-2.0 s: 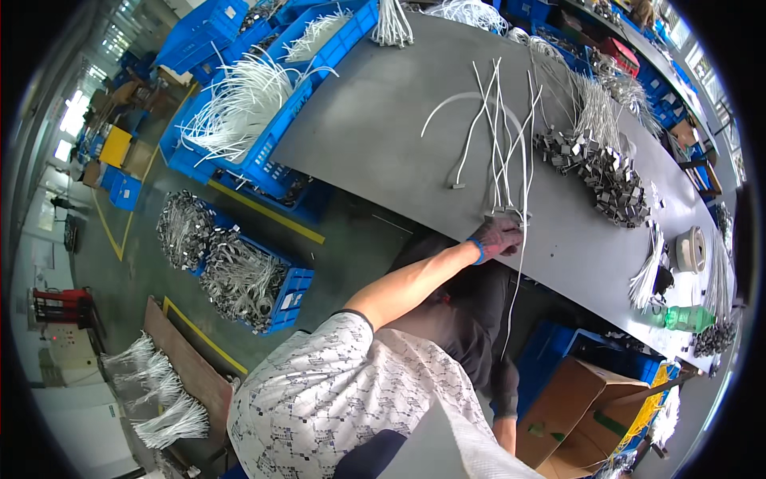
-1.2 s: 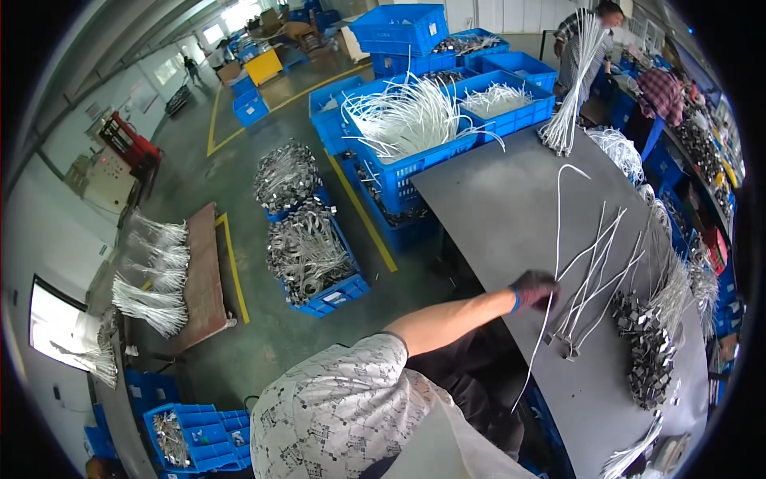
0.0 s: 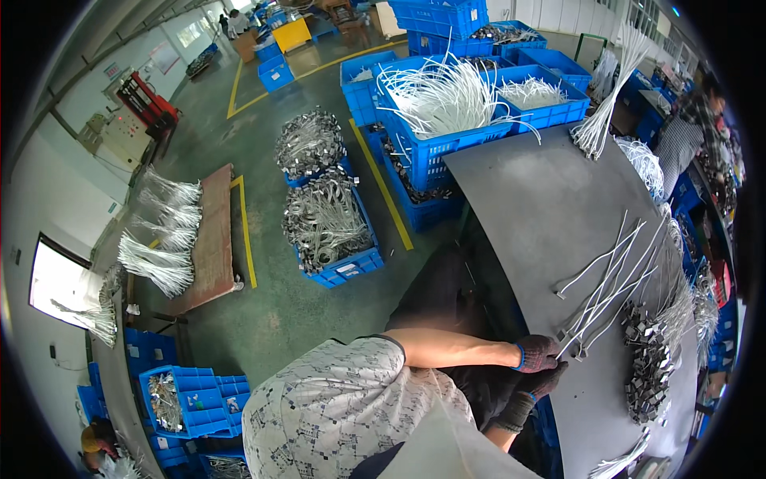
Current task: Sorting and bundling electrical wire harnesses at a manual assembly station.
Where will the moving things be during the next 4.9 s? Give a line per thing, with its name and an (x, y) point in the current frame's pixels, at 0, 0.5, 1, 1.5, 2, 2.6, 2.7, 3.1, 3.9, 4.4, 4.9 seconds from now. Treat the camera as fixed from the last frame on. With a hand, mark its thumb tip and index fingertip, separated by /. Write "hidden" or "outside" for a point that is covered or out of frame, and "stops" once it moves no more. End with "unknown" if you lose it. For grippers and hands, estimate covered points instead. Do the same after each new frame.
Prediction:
bundle of white sleeves: (448, 103) (448, 103) (448, 103) (448, 103) (449, 116) (447, 107) (448, 100) (459, 95) (460, 67) (452, 49) (496, 75)
left hand: (552, 365)/(552, 357) (479, 273)/(480, 273) (440, 141)/(437, 139) (441, 119)/(427, 106) (453, 131)/(436, 139) (448, 121)/(441, 127) (449, 114)/(446, 119) (459, 111)/(457, 117) (471, 64)/(470, 70) (458, 30)/(458, 35) (528, 56)/(521, 56)
right hand: (564, 360)/(555, 351) (579, 327)/(590, 324) (524, 215)/(527, 210) (524, 199)/(526, 196) (525, 200)/(525, 196) (522, 199)/(522, 196) (522, 197)/(523, 194) (519, 197)/(520, 193) (524, 198)/(525, 197) (522, 197)/(523, 196) (533, 239)/(530, 238)

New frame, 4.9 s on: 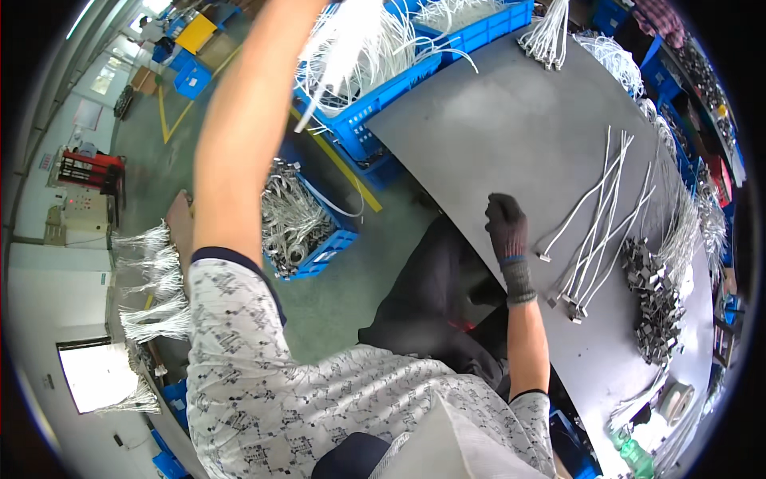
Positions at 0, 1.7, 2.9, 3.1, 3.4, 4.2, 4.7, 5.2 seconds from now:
bundle of white sleeves: (357, 24) (551, 161) stops
white sleeve: (359, 206) (398, 225) (398, 225) (398, 225) (396, 229) (390, 214) (362, 229) (472, 208)
left hand: outside (305, 305)/(306, 304) (369, 257)/(368, 260) (364, 251)/(365, 254) (371, 267)/(372, 269) (402, 228)/(404, 235) (382, 268)/(387, 267) (492, 274)/(491, 270)
right hand: (489, 204)/(486, 200) (461, 284)/(461, 275) (385, 126)/(389, 115) (387, 150)/(369, 141) (398, 122)/(388, 105) (370, 130)/(376, 126) (499, 303)/(501, 296) (578, 350)/(583, 345)

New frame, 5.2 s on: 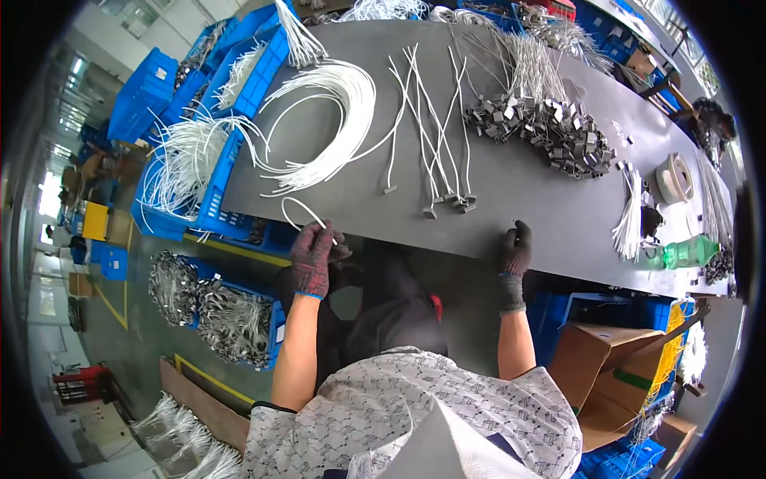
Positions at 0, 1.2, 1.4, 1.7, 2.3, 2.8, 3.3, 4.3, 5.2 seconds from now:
white sleeve: (291, 200) (386, 118) (369, 139) (374, 129) (379, 119) (366, 122) (381, 119) (439, 108) (479, 134)
thin wire with metal terminal: hidden hidden hidden hidden hidden (536, 136) (542, 141) (497, 276) (502, 279)
left hand: (328, 230)/(332, 229) (377, 183)/(372, 182) (368, 201)/(367, 202) (374, 204)/(377, 203) (377, 181)/(374, 182) (373, 187)/(368, 184) (380, 184)/(375, 180) (499, 190)/(499, 189) (503, 236)/(503, 236)
right hand: (512, 232)/(515, 225) (505, 222)/(511, 216) (484, 234)/(490, 226) (506, 237)/(508, 229) (540, 159)/(552, 146) (531, 137)/(541, 138) (537, 172)/(537, 167) (480, 353)/(480, 352) (492, 334)/(493, 327)

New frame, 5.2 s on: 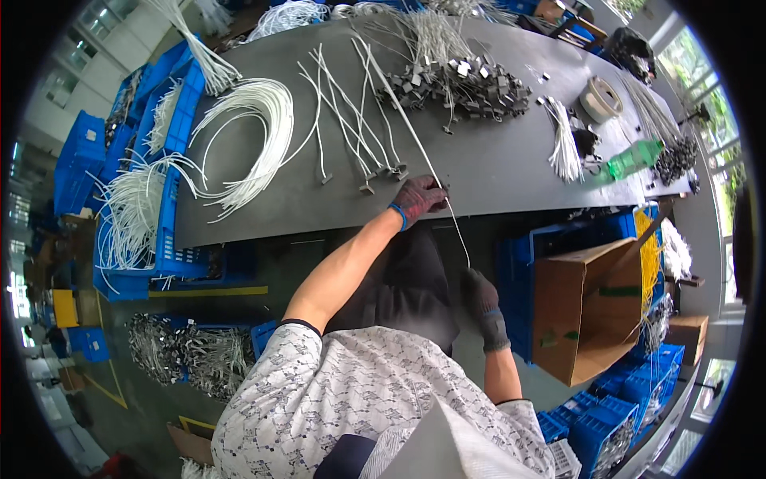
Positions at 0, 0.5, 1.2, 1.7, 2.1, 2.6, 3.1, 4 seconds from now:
white sleeve: (399, 108) (407, 111) (359, 109) hidden hidden hidden hidden hidden
thin wire with metal terminal: (458, 234) (444, 236) (395, 178) hidden hidden hidden hidden hidden
white sleeve: hidden hidden hidden (296, 100) (284, 95) (371, 82) (368, 76) (390, 102)
thin wire with metal terminal: (450, 120) (450, 120) (450, 120) (448, 110) (470, 150) (443, 244) (441, 231) (432, 230)
left hand: (444, 189)/(445, 190) (443, 200)/(446, 204) (252, 177)/(253, 174) (278, 194)/(277, 196) (308, 172)/(315, 174) (430, 152)/(431, 155) (414, 141)/(416, 142) (435, 216)/(437, 217)
right hand: (466, 287)/(465, 280) (456, 213)/(436, 219) (447, 145)/(460, 133) (432, 129)/(441, 133) (467, 204)/(465, 199) (461, 320)/(458, 317) (467, 312)/(467, 313) (448, 203)/(428, 210)

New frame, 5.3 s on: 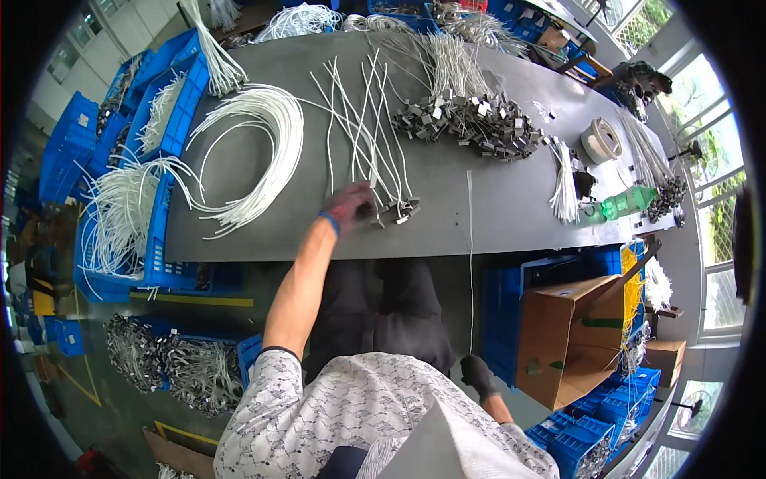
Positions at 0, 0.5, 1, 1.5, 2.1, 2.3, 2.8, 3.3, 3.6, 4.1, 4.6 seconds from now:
bundle of white sleeves: (286, 144) (286, 144) (286, 144) (286, 144) (284, 140) (303, 128) (302, 141) stops
white sleeve: (341, 122) (359, 76) (426, 145) (402, 144) (373, 139) hidden hidden hidden hidden hidden hidden
thin wire with metal terminal: (472, 263) (430, 250) (454, 286) (437, 256) (402, 217) hidden hidden hidden hidden hidden hidden
white sleeve: hidden hidden hidden hidden hidden hidden hidden (288, 196) (284, 195) (371, 123) (394, 128)
thin wire with metal terminal: hidden hidden hidden hidden hidden (463, 132) (474, 159) (487, 228) (481, 250) (456, 238) (446, 282)
left hand: (372, 194)/(373, 186) (408, 143)/(411, 145) (446, 227)/(442, 234) (444, 254)/(442, 258) (270, 205)/(253, 197) (295, 190)/(280, 185) (211, 223)/(210, 217) (244, 243)/(242, 238) (339, 247)/(347, 242) (449, 179)/(450, 180) (440, 235)/(438, 231)
right hand: (465, 366)/(463, 361) (460, 341)/(459, 342) (462, 352)/(462, 352) (437, 254)/(440, 251) (456, 146)/(472, 135) (456, 138)/(460, 141) (466, 199)/(465, 202) (470, 334)/(471, 335) (469, 356)/(466, 355) (463, 338)/(460, 336) (456, 342)/(453, 340)

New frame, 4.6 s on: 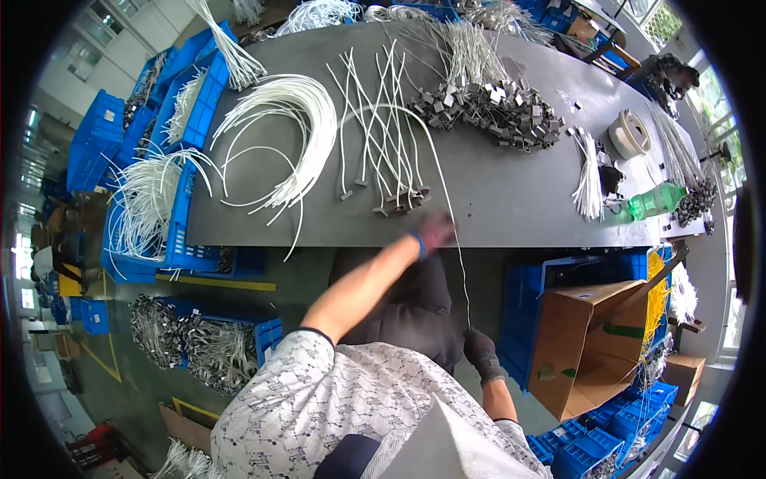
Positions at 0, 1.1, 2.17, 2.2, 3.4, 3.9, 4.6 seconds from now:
white sleeve: (413, 116) (387, 127) hidden hidden hidden hidden hidden
thin wire with metal terminal: (463, 275) (411, 201) hidden hidden hidden hidden hidden
white sleeve: (261, 147) (261, 147) (293, 158) (313, 151) (430, 141) (407, 118) (418, 133)
thin wire with metal terminal: hidden hidden (499, 239) (501, 250) (457, 259) (438, 204) (453, 215)
left hand: (456, 226)/(456, 223) (356, 203)/(344, 195) (369, 210)/(372, 209) (385, 204)/(387, 204) (458, 233)/(457, 235) (419, 198)/(418, 200) (230, 204)/(231, 198)
right hand: (469, 340)/(466, 337) (482, 146)/(495, 134) (490, 326)/(492, 327) (485, 343)/(488, 342) (463, 288)/(467, 281) (443, 203)/(443, 197) (479, 124)/(488, 122)

